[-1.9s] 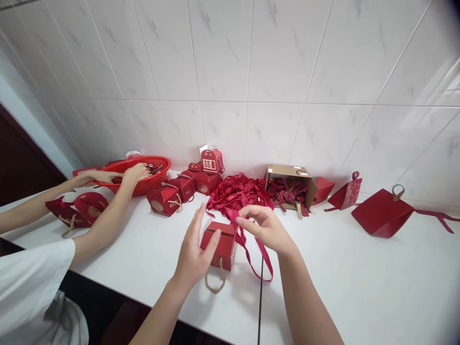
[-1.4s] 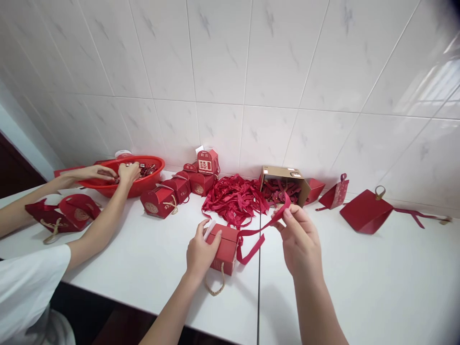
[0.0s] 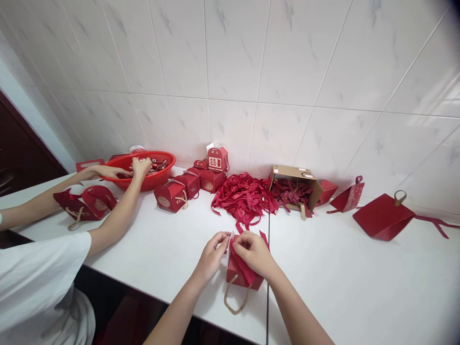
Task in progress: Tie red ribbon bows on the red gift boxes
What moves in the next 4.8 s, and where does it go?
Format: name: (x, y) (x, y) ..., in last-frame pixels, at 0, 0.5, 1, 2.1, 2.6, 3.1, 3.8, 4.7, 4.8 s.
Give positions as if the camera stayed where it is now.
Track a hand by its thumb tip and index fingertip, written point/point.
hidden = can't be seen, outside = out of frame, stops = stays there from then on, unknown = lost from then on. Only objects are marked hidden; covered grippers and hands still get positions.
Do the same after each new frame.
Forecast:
red satin ribbon: (241, 255) (245, 245) (249, 243) (252, 249) (251, 252) (256, 251) (253, 251) stops
left hand: (230, 235)/(233, 246) (215, 237)/(213, 240) (239, 238)/(232, 248) (237, 246)/(229, 254) (239, 248)/(231, 256) (242, 245)/(237, 252) (234, 241)/(225, 254) (228, 246)/(221, 258) (228, 247)/(223, 257)
right hand: (235, 243)/(235, 251) (271, 247)/(269, 245) (264, 243)/(262, 246) (271, 246)/(269, 240) (263, 257)/(262, 249) (274, 255)/(272, 257) (269, 230)/(275, 243) (282, 261)/(288, 273) (286, 262)/(288, 271)

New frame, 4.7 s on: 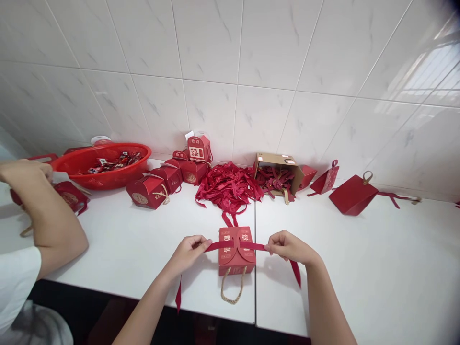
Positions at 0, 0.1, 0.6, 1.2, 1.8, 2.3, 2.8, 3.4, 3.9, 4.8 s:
red satin ribbon: (236, 244) (236, 244) (235, 240) (236, 236) (237, 241) (240, 240) (249, 214) (249, 217) (241, 242) (242, 249)
left hand: (212, 239)/(206, 252) (213, 240)/(208, 251) (207, 248)/(202, 265) (180, 229)/(186, 223) (206, 198)/(206, 190) (227, 189)/(233, 183) (253, 214)/(246, 178) (238, 212)/(242, 191) (202, 245)/(202, 243) (221, 264)/(219, 265)
right hand: (267, 247)/(273, 257) (271, 247)/(273, 255) (278, 247)/(275, 248) (279, 229)/(272, 225) (275, 204)/(272, 206) (279, 196)/(275, 199) (257, 213)/(246, 211) (268, 219)/(255, 212) (302, 254)/(306, 243) (265, 247)/(268, 257)

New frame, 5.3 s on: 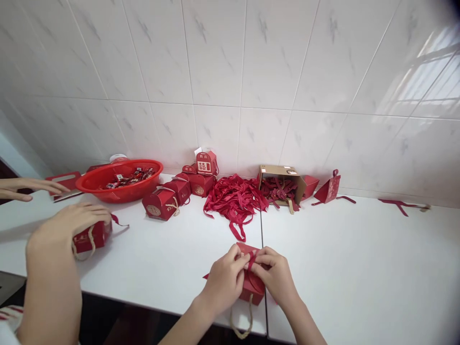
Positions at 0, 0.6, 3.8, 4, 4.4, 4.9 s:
red gift box with gold-lettered flaps and rope handle: (248, 274) (248, 274) (387, 216) stops
red satin ribbon: (251, 259) (250, 261) (393, 208) stops
red gift box with plain shiny flaps and rope handle: (160, 203) (160, 203) (166, 206) (192, 240) (234, 273) (235, 273)
red satin ribbon: hidden hidden hidden (272, 308) (265, 282) (263, 281)
left hand: (240, 265)/(252, 265) (246, 263)/(254, 270) (167, 206)/(152, 199) (182, 239)/(181, 221) (220, 275)/(236, 257) (231, 269)/(242, 260)
right hand: (251, 263)/(251, 273) (256, 272)/(257, 270) unknown

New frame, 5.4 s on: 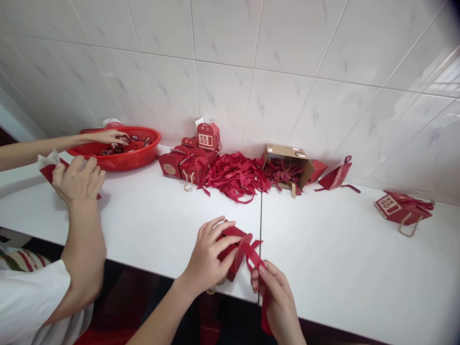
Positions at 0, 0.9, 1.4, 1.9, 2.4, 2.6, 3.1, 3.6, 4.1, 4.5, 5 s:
red satin ribbon: (253, 256) (258, 256) (223, 235) (219, 236) (219, 232) (226, 235) (237, 240) (235, 238) (235, 236) (236, 238) (234, 241)
left hand: (232, 245)/(242, 242) (208, 235)/(208, 231) (206, 235)/(206, 227) (207, 235)/(219, 229) (178, 233)/(175, 231) (192, 226)/(193, 222) (223, 234)/(210, 248) (203, 240)/(206, 255) (200, 227)/(204, 224) (177, 212)/(179, 209) (227, 189)/(234, 189)
right hand: (259, 264)/(254, 280) (295, 244)/(280, 253) (222, 231)/(224, 247) (222, 236)/(223, 248) (258, 235)/(257, 227) (263, 245)/(260, 246) (260, 238)/(267, 254) (273, 250)/(273, 263) (273, 246)/(271, 239) (294, 237)/(291, 233) (275, 195)/(271, 203)

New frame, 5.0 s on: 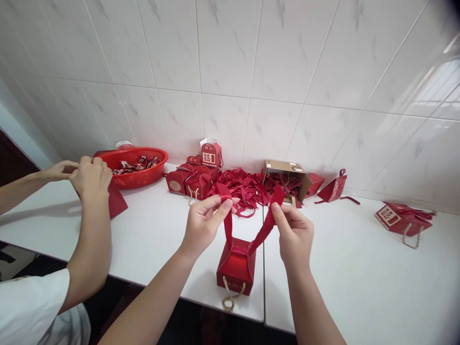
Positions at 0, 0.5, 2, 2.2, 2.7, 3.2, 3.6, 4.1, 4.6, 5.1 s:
red gift box with plain shiny flaps and rope handle: (236, 266) (236, 266) (236, 266) (236, 266) (239, 264) (239, 265) (244, 272) (244, 274) (238, 275) (239, 272)
red satin ribbon: (239, 249) (244, 251) (241, 246) (240, 252) (240, 254) (243, 255) (247, 258) (246, 254) (246, 262) (242, 261)
left hand: (232, 202)/(238, 202) (238, 200)/(245, 198) (187, 249)/(185, 246) (180, 268)/(179, 274) (234, 251)/(226, 251) (220, 263)/(219, 268) (238, 262)/(241, 270) (234, 267)/(248, 259) (237, 266)/(246, 273) (228, 257)/(229, 269)
right hand: (274, 206)/(271, 214) (280, 202)/(275, 207) (305, 258)/(300, 257) (299, 272)/(297, 267) (253, 254)/(252, 239) (268, 266)/(270, 279) (258, 256)/(254, 266) (244, 266)/(241, 268) (245, 274)/(242, 274) (256, 265)/(253, 266)

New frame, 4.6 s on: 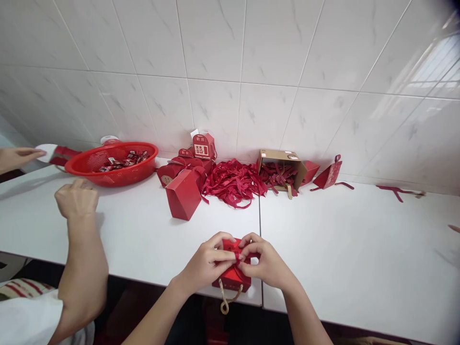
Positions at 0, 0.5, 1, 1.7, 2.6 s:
red gift box with plain shiny flaps and rope handle: (233, 266) (234, 264) (237, 267) (264, 250) (359, 196)
red satin ribbon: (238, 256) (236, 254) (240, 254) (263, 237) (363, 187)
plain red wedge-shaped gift box: (183, 196) (183, 196) (183, 196) (181, 194) (234, 259)
left hand: (233, 257)/(242, 264) (223, 250)/(225, 260) (221, 247)/(216, 257) (188, 198)/(159, 189) (222, 246)/(214, 225)
right hand: (241, 264)/(237, 265) (251, 255)/(249, 256) (261, 260)/(256, 249) (261, 258)/(283, 229) (244, 244)/(245, 247)

